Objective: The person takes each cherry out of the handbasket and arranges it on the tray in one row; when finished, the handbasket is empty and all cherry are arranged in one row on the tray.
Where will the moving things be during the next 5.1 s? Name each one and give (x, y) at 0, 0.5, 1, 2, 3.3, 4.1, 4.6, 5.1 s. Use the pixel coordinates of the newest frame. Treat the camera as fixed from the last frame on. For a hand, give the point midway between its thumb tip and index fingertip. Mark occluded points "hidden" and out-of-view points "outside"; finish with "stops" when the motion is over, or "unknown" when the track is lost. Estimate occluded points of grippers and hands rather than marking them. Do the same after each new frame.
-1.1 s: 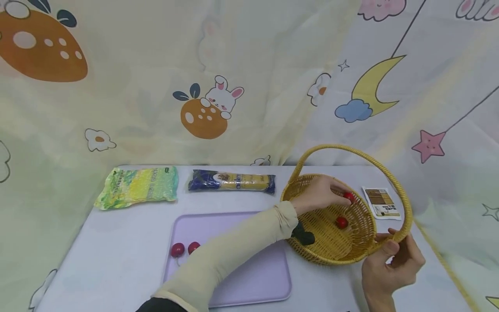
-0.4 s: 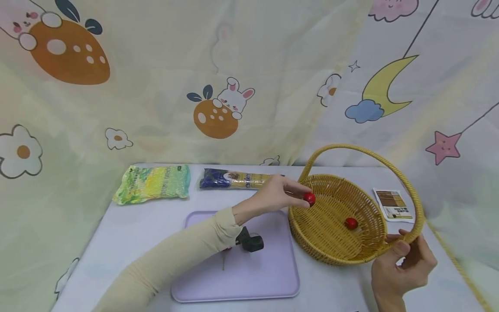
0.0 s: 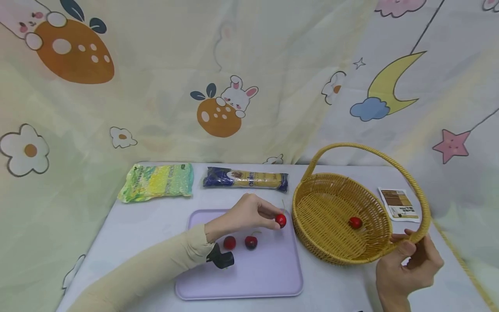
red cherry: (281, 220) (273, 237) (268, 240) (272, 243) stops
red cherry: (355, 223) (355, 223) (355, 223) (355, 223) (355, 223) (356, 226) (357, 226) (347, 208)
left hand: (285, 223) (278, 244) (273, 245) (324, 216) (370, 209) (365, 228) (367, 228) (355, 209)

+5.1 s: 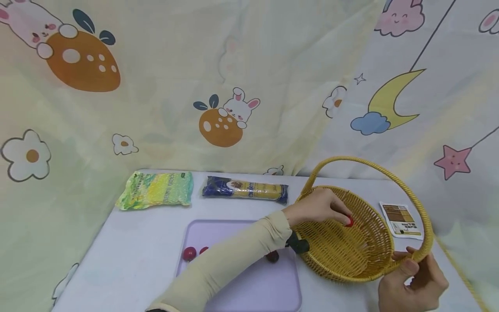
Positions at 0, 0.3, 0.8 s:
red cherry: (349, 221) (326, 223) (286, 235)
left hand: (356, 222) (332, 223) (294, 235)

